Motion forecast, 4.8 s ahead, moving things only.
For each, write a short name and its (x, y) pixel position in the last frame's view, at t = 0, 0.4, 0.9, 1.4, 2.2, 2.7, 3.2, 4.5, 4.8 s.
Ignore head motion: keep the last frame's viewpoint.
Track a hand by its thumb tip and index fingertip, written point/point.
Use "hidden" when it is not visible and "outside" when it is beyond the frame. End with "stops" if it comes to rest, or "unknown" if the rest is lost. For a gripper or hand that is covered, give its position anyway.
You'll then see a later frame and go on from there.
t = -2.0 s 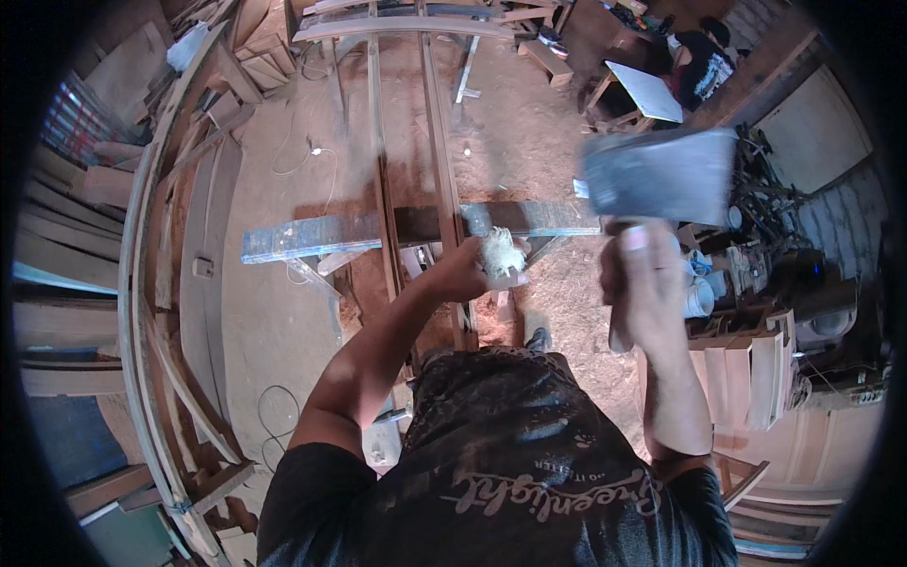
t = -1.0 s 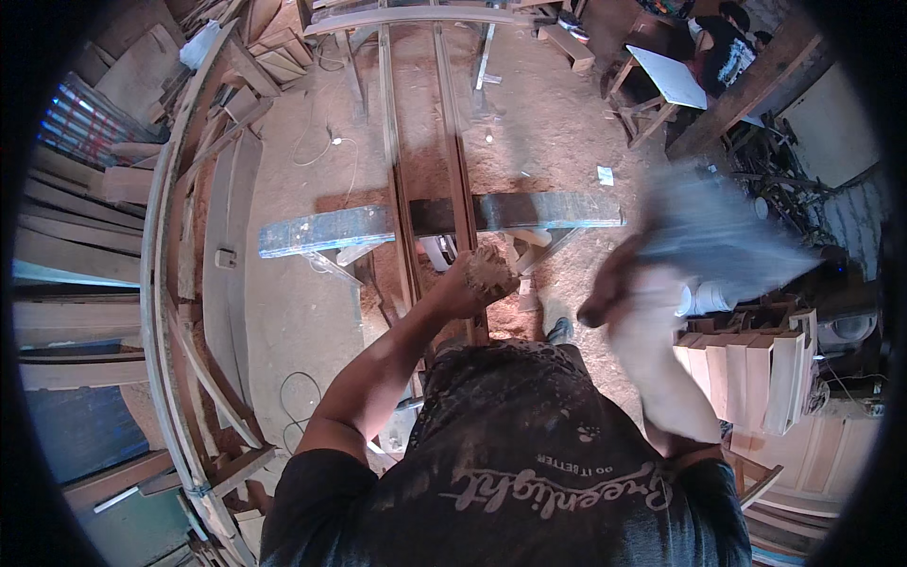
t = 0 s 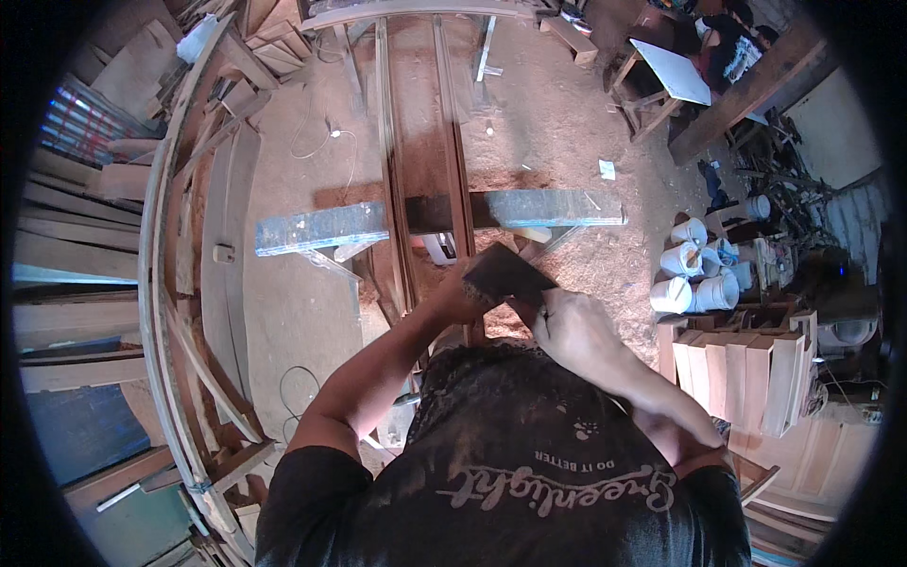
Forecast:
steel hatchet with wooden handle: (510, 279) (514, 265) (612, 226) (610, 253) (528, 245) (530, 251) (528, 223) (602, 272) (635, 276)
chisel with frayed wooden handle: (476, 291) (476, 285) (471, 255) (482, 244) (491, 278) (490, 291) (464, 265) (466, 256) (461, 228)
left hand: (511, 290)/(510, 277) (509, 285)/(510, 267) (503, 265)/(488, 265) (523, 262)/(497, 266) (518, 281)/(523, 254) (507, 299)/(500, 292) (495, 283)/(493, 273) (493, 255)/(480, 261) (502, 239)/(482, 243)
right hand: (554, 300)/(551, 285) (549, 302)/(550, 294) (602, 258)/(597, 283) (603, 286)/(600, 307) (555, 271)/(556, 262) (555, 288)/(561, 287) (542, 284)/(548, 271) (589, 300)/(586, 309) (621, 304)/(615, 322)

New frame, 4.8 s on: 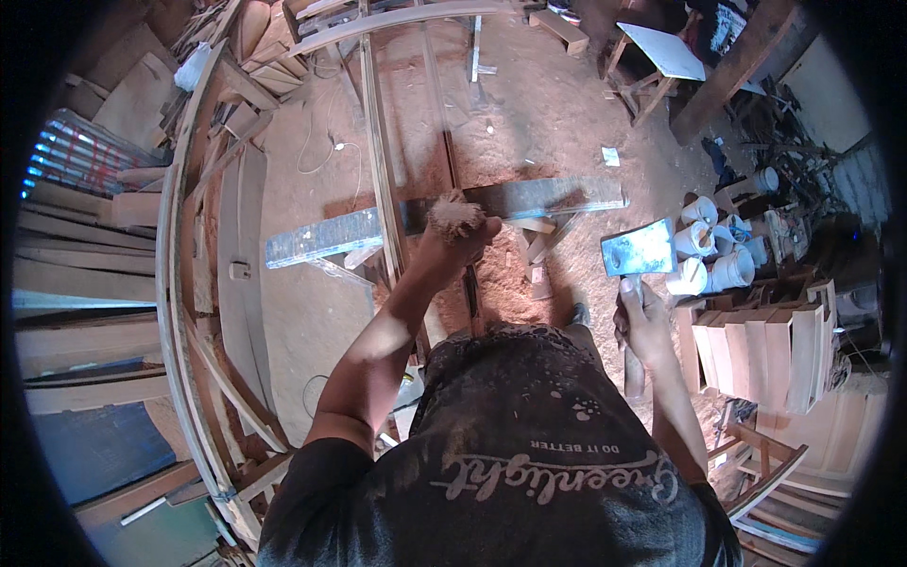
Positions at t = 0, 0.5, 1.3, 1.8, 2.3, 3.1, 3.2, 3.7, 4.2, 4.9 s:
steel hatchet with wooden handle: (636, 254) (598, 187) (500, 247) (584, 208) (656, 162) (565, 199) (588, 201) (604, 171) (600, 136) (491, 257)
chisel with frayed wooden handle: (456, 217) (476, 246) (471, 277) (480, 268) (482, 273) (469, 231) (476, 252) (488, 258) (475, 290) (476, 293)
left hand: (497, 225)/(479, 231) (514, 257)/(494, 264) (508, 280)/(504, 263) (508, 274)/(496, 272) (515, 279)/(497, 280) (502, 242)/(491, 236) (506, 253)/(490, 248) (517, 267)/(508, 268) (501, 288)/(497, 283) (506, 279)/(500, 277)
right hand: (625, 282)/(620, 302) (585, 244)/(583, 249) (522, 284)/(532, 271) (573, 247)/(568, 262) (619, 231)/(581, 237) (558, 248)/(556, 253) (576, 244)/(569, 254) (598, 225)/(585, 245) (576, 215)/(551, 225) (513, 283)/(519, 272)

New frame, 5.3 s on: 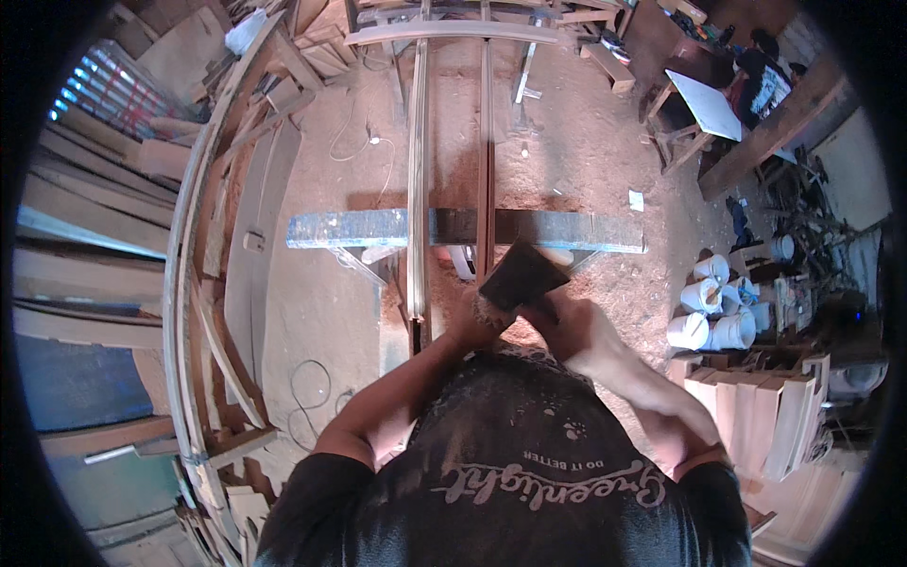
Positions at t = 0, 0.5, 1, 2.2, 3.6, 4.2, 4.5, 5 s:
steel hatchet with wooden handle: (522, 279) (582, 280) (604, 359) (579, 321) (340, 222) (370, 215) (334, 238) (306, 192)
chisel with frayed wooden handle: (492, 312) (505, 297) (498, 291) (427, 271) (377, 297) (392, 296) (394, 303) (376, 298)
left hand: (518, 310)/(512, 302) (524, 304)/(519, 305) (527, 302)/(517, 304) (461, 299)/(460, 281) (401, 282)/(390, 262) (411, 273)/(405, 254) (409, 275)/(407, 261) (402, 290)/(406, 281)
right hand: (537, 315)/(542, 311) (569, 312)/(568, 318) (596, 380)/(600, 393) (565, 344)/(571, 360) (376, 283)/(378, 259) (383, 305)/(407, 277) (380, 299)/(393, 269) (370, 302)/(372, 261)

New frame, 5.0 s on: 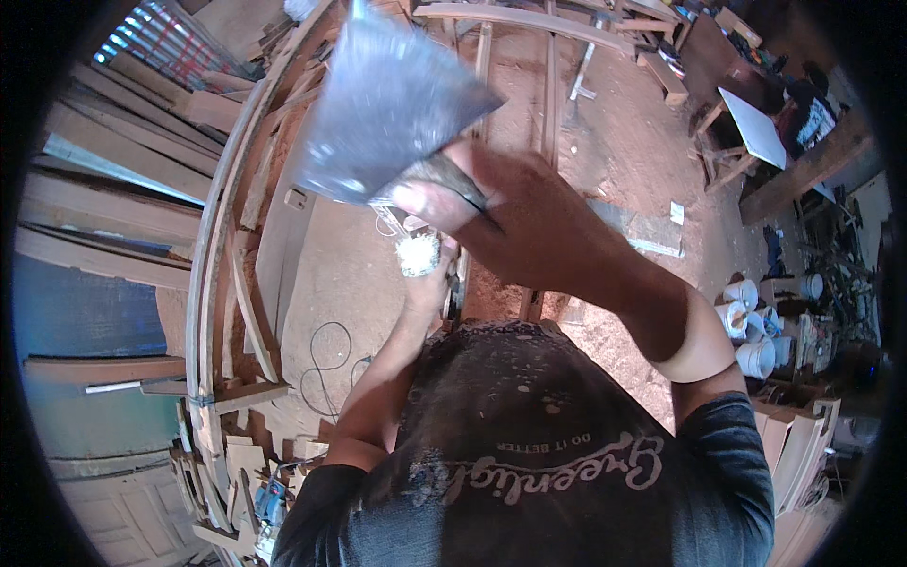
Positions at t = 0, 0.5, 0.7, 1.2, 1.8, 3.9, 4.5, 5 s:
steel hatchet with wooden handle: (385, 113) (394, 188) (406, 159) (423, 146) (349, 122) (473, 169) (495, 172) (416, 246)
chisel with frayed wooden handle: (418, 254) (374, 249) (380, 254) (417, 238) (421, 254) (435, 220) (422, 243) (443, 283)
left hand: (445, 250)/(449, 242) (411, 230)/(403, 213) (417, 243)/(402, 218) (447, 235)/(442, 237) (450, 245)/(445, 237) (463, 228)/(459, 219) (452, 238)/(447, 234) (461, 258)/(451, 247)
right hand: (428, 221)/(434, 189) (441, 233)/(454, 228) (447, 213)/(458, 215) (469, 201)/(463, 190) (388, 174)/(411, 169) (481, 211)/(483, 217) (502, 223)/(497, 229) (453, 262)/(464, 240)

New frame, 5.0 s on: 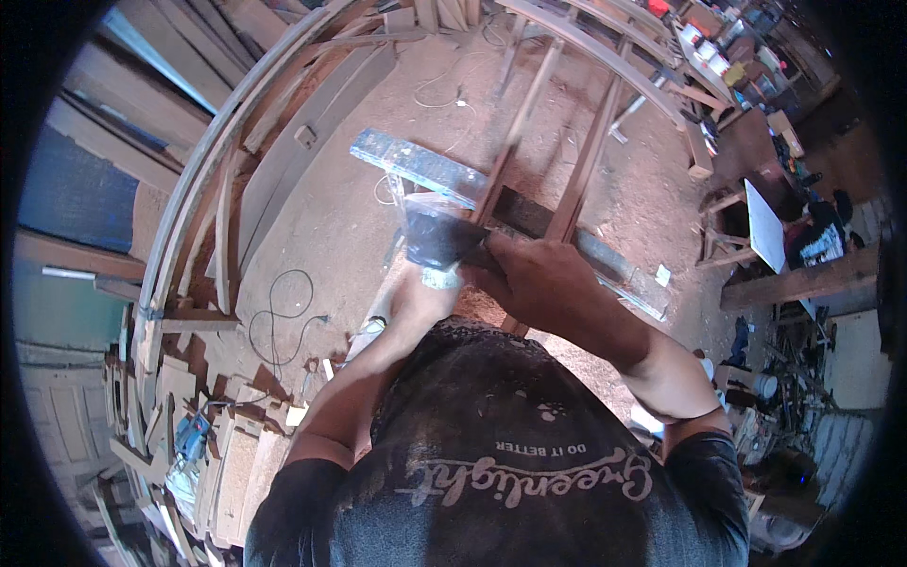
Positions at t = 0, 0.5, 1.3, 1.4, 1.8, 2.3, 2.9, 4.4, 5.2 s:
steel hatchet with wooden handle: (442, 235) (456, 241) (461, 260) (472, 243) (479, 250) (543, 200) (543, 200) (502, 240) (571, 177)
chisel with frayed wooden handle: (441, 275) (446, 277) (448, 293) (450, 285) (457, 287) (438, 238) (439, 261) (457, 261) (459, 243)
left hand: (467, 256)/(459, 242) (475, 253)/(476, 230) (476, 270)/(475, 253) (476, 264)/(472, 238) (476, 266)/(481, 246) (472, 251)/(462, 241) (474, 264)/(463, 250) (480, 270)/(481, 253) (467, 232)/(473, 222)
right hand: (478, 264)/(490, 245) (488, 275)/(508, 265) (490, 280)/(505, 261) (490, 277)/(506, 256) (498, 288)/(506, 266) (536, 241)/(537, 264) (492, 256)/(497, 247) (511, 278)/(525, 269) (542, 243)/(531, 231)

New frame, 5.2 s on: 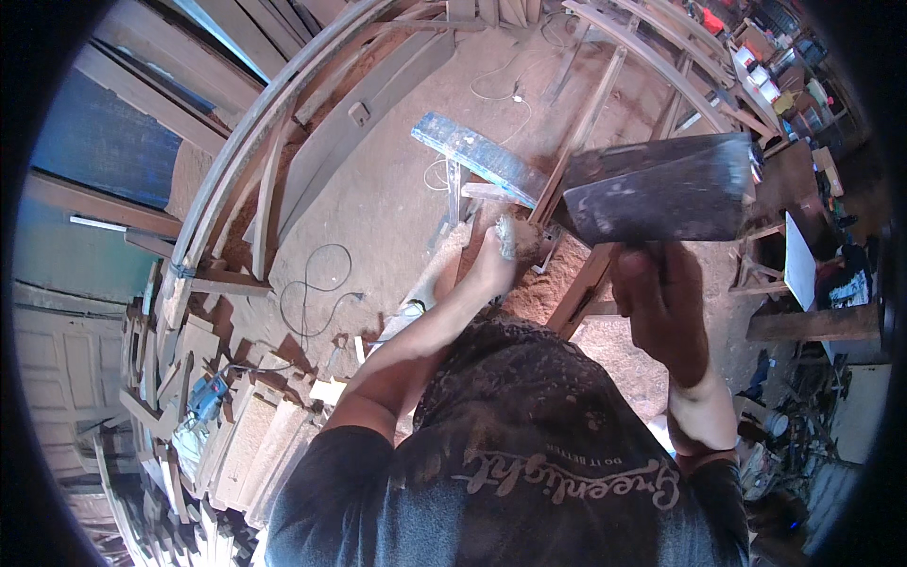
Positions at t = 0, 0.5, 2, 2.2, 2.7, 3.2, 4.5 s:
steel hatchet with wooden handle: (655, 193) (685, 197) (640, 131) (544, 198) (554, 200) (568, 222) (518, 226)
chisel with frayed wooden handle: (517, 238) (518, 245) (526, 237) (519, 245) (512, 245) (511, 229) (499, 260)
right hand: (623, 252)/(610, 238) (604, 263)/(600, 225) (586, 204)/(587, 183) (556, 236)/(570, 232) (560, 245)/(570, 237) (570, 267)/(580, 267) (545, 260)/(556, 244)

